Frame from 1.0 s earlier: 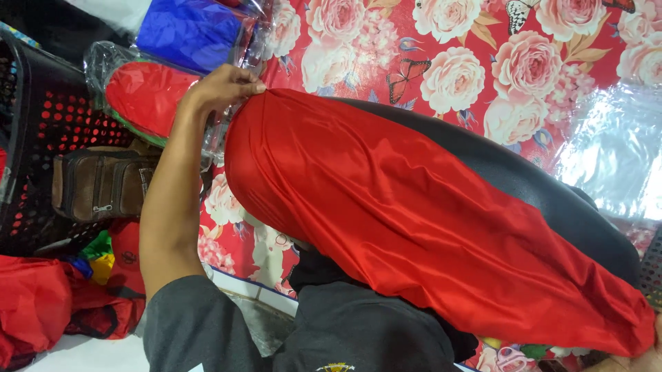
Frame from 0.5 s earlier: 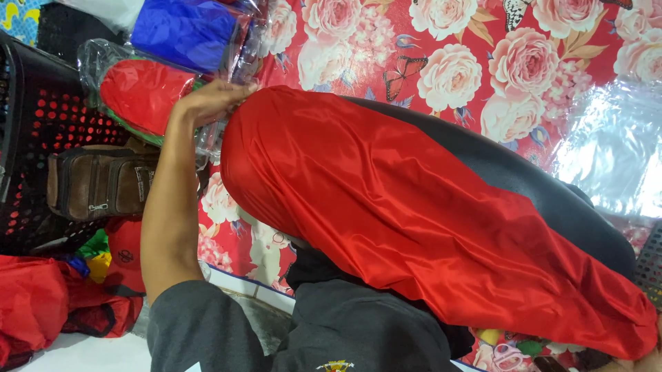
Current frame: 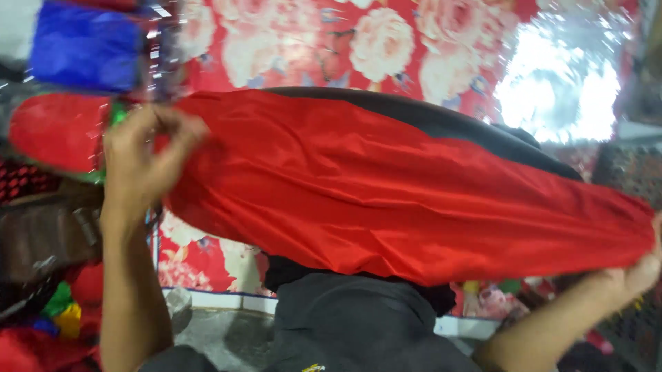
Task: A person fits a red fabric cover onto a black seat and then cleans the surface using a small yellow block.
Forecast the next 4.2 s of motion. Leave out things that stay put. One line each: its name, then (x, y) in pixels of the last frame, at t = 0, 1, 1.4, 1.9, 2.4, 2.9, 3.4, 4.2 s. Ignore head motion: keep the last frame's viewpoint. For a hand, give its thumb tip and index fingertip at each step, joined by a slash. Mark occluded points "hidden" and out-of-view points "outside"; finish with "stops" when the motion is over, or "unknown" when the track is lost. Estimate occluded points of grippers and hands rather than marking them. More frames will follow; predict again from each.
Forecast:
red fabric seat cover: (383, 196) (376, 183) (436, 205) (455, 203) (438, 205) (454, 205) (399, 183) (386, 184)
black motorcycle seat: (414, 119) (412, 114) (455, 114) (467, 105) (444, 192) (459, 195) (402, 176) (384, 179)
left hand: (199, 129)/(193, 122) (449, 273)/(438, 255) outside/(626, 257) (653, 244)/(625, 236) (598, 206)/(577, 192) (605, 192)/(576, 191) (587, 180)/(580, 177) (543, 180)/(522, 176)
right hand: outside (609, 246)/(626, 243) (638, 284)/outside (559, 279)/(557, 260) (538, 275)/(541, 274) (551, 277)/(547, 277) (484, 264)/(483, 257) (462, 251)/(460, 249)

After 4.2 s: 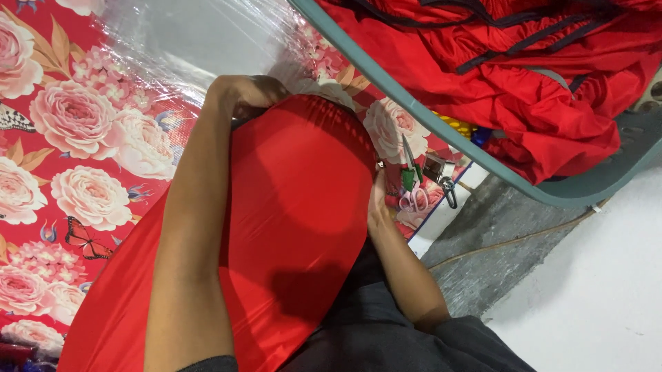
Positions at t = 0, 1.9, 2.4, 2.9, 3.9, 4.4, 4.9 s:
red fabric seat cover: (253, 243) hidden hidden (208, 350) (189, 339) (193, 351) (194, 337)
black motorcycle seat: (248, 243) hidden hidden (214, 359) (200, 350) (202, 357) (203, 341)
small yellow block: (388, 211) (388, 211) (392, 195) (409, 235) (313, 140) (198, 278) (166, 250)
right hand: (377, 161)/(372, 166) (424, 140)/(413, 134) (399, 208)/(397, 171) (423, 231)/(414, 203) (324, 129)/(310, 134) (231, 250)/(208, 264) (208, 207)/(180, 214)

